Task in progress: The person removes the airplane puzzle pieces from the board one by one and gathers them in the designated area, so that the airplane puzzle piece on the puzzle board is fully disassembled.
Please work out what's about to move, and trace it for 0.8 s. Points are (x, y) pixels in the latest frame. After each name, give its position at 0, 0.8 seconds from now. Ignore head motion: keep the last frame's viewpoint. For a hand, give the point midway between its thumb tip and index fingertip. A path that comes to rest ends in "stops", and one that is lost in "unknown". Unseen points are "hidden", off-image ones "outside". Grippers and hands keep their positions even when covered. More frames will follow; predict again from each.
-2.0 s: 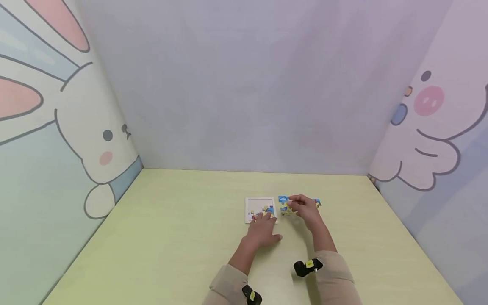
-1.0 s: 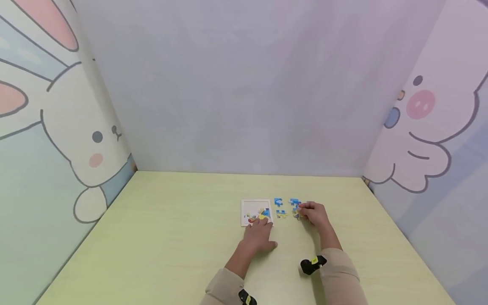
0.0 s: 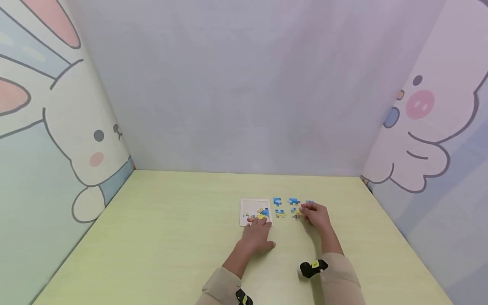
right hand: (303, 210) (285, 208)

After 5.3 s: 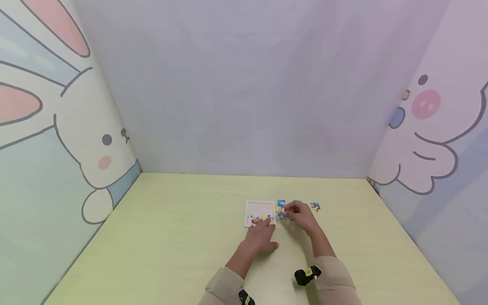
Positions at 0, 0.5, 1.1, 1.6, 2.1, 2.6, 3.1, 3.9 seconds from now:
blue and yellow airplane tail puzzle piece: (283, 213) (297, 213) (312, 210) (317, 215) (318, 216) (319, 218) (317, 218) hidden
right hand: (286, 213) (301, 213) (318, 210) (324, 213) (324, 215) (328, 215) (320, 213) (297, 208)

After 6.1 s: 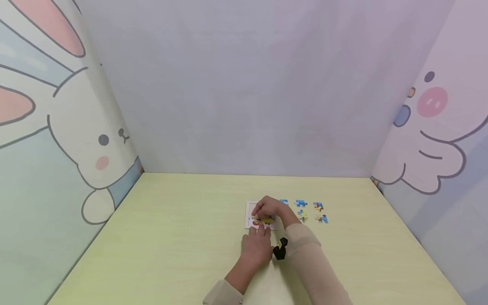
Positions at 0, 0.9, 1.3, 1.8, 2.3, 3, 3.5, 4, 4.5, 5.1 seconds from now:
white and red corner puzzle piece: (253, 221) (254, 221) (255, 221) (262, 218) (273, 223) (289, 228) (290, 232) stops
right hand: (255, 218) (254, 219) (255, 217) (263, 214) (275, 220) (293, 225) (293, 229) (293, 229) (293, 228) (295, 222)

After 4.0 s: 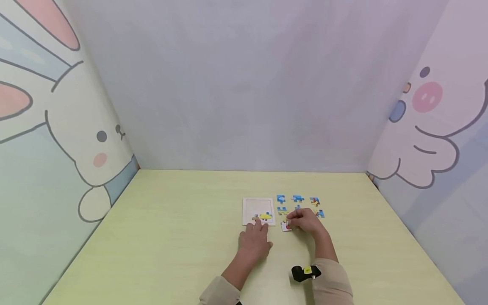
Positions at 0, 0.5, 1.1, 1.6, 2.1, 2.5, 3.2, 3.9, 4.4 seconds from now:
right hand: (290, 223) (289, 223) (292, 217) (278, 209) (267, 208) (259, 214) (255, 221) (257, 221) (257, 214)

